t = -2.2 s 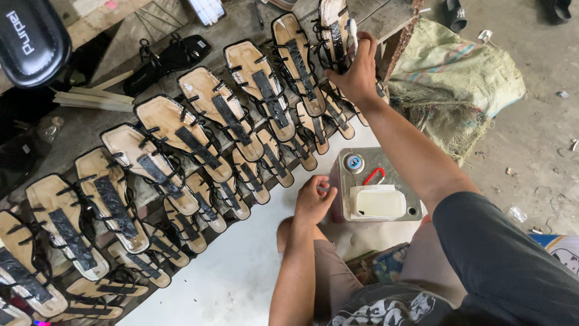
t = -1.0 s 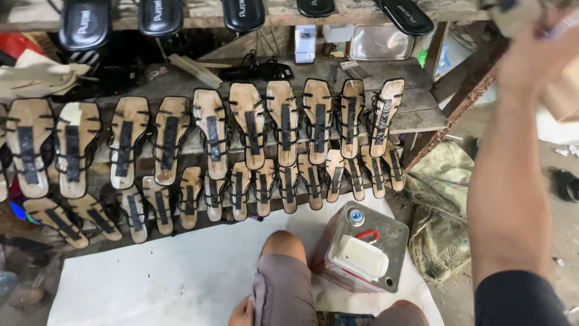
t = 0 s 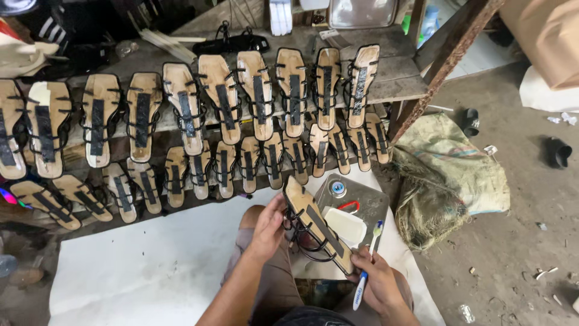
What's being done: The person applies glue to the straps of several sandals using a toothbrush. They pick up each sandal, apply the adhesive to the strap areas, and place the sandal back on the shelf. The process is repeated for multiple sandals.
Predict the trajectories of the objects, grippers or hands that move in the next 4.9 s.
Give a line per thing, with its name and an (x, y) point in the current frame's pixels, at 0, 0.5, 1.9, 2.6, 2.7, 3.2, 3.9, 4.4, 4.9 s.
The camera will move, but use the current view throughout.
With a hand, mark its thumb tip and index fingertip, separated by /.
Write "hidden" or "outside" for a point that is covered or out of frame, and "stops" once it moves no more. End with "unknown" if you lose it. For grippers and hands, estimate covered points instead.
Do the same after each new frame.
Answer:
white and blue toothbrush: (367, 264) (363, 275) (365, 257) (365, 251) (367, 258) (367, 254) (362, 251) (364, 243) (366, 249)
tan-soled sandal with black straps: (317, 227) (320, 232) (323, 219) (322, 217) (324, 220) (333, 233) (331, 236) (339, 246) (338, 245)
left hand: (279, 214)/(291, 189) (302, 220)/(300, 193) (325, 258)/(327, 249) (324, 257)/(334, 252) (325, 257)/(332, 249) (337, 272)/(333, 241) (338, 270)/(329, 223) (338, 268)/(329, 220) (334, 259)/(327, 216)
right hand: (356, 258)/(364, 259) (352, 261)/(356, 266) (363, 257)/(359, 247) (363, 252)/(363, 245) (361, 257)/(362, 251) (362, 254)/(364, 248) (359, 254)/(360, 247) (364, 245)/(364, 239) (366, 249)/(365, 243)

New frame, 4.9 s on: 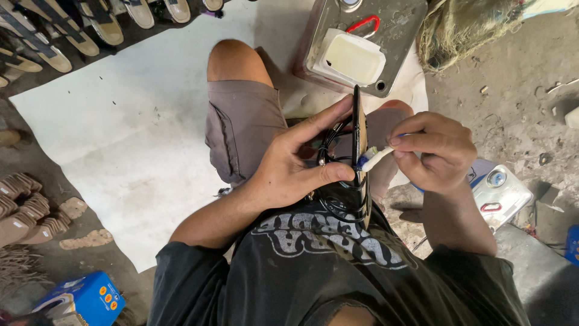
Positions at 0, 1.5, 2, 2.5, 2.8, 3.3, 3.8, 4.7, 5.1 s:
white and blue toothbrush: (396, 147) (437, 138) (418, 89) (403, 65) (426, 92) (371, 120) (400, 105) (389, 116) (384, 126)
tan-soled sandal with black straps: (357, 156) (338, 132) (333, 135) (325, 135) (324, 133) (328, 141) (335, 124) (343, 133) (344, 135)
left hand: (349, 178)/(344, 104) (308, 78)/(347, 98) (300, 81)/(335, 95) (299, 90)/(326, 90) (294, 97)/(310, 72) (299, 119)/(318, 86) (300, 95)/(321, 78) (327, 123)/(316, 69) (334, 130)/(318, 73)
right hand: (395, 146)/(398, 140) (429, 129)/(431, 125) (416, 95)/(427, 80) (384, 60)/(376, 53) (407, 90)/(403, 83) (369, 115)/(369, 109) (395, 108)/(395, 99) (386, 117)/(385, 108) (379, 124)/(378, 117)

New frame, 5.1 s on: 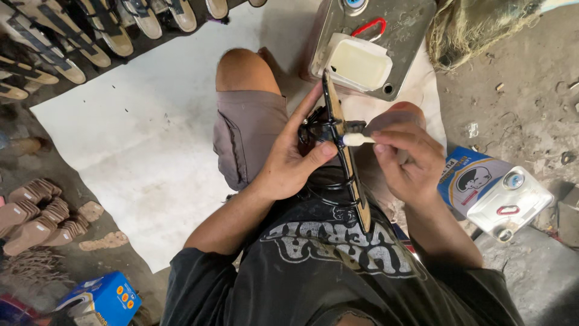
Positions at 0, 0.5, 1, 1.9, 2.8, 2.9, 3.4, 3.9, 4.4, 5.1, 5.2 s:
white and blue toothbrush: (385, 141) (385, 139) (387, 145) (391, 161) (411, 163) (406, 159) (397, 143) (389, 87) (424, 114) (379, 146) (383, 139)
tan-soled sandal with black straps: (344, 152) (344, 153) (342, 150) (340, 147) (334, 113) (338, 111) (355, 68) (322, 100) (324, 101) (338, 103) (340, 100)
left hand: (333, 149)/(316, 90) (334, 152)/(319, 91) (331, 146)/(313, 86) (325, 138)/(304, 81) (293, 100)/(290, 52) (290, 99)/(295, 51) (309, 126)/(336, 78) (300, 103)/(331, 94) (290, 108)/(323, 91) (317, 118)/(329, 82) (319, 122)/(331, 85)
right hand: (379, 139)/(378, 133) (379, 136)/(379, 133) (386, 143)/(385, 139) (387, 158)/(391, 157) (386, 177)/(372, 158) (386, 175)/(373, 158) (370, 154)/(369, 135) (393, 91)/(390, 82) (414, 110)/(408, 104) (378, 144)/(376, 140) (382, 139)/(381, 134)

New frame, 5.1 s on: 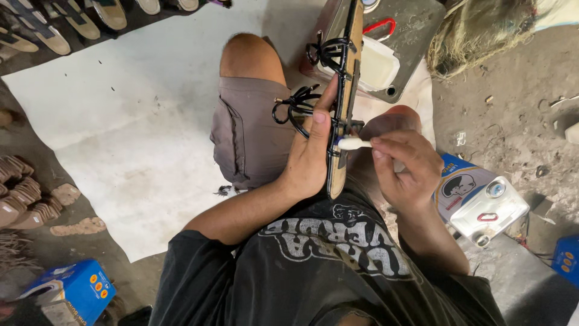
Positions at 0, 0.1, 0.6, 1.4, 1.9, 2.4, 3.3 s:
white and blue toothbrush: (380, 146) (385, 138) (377, 146) (378, 152) (372, 168) (419, 128) (418, 91)
tan-soled sandal with black straps: (344, 98) (346, 96) (340, 94) (331, 93) (323, 84) (358, 83) (333, 123)
left hand: (322, 112)/(335, 76) (325, 116)/(337, 79) (320, 115)/(329, 75) (312, 112)/(318, 69) (295, 92)/(307, 49) (361, 147)/(356, 107) (344, 138)/(327, 109)
right hand: (378, 143)/(378, 140) (383, 138)/(383, 133) (375, 144)/(375, 141) (377, 151)/(376, 146) (368, 168)/(373, 162) (393, 109)/(407, 104) (405, 89)/(401, 80)

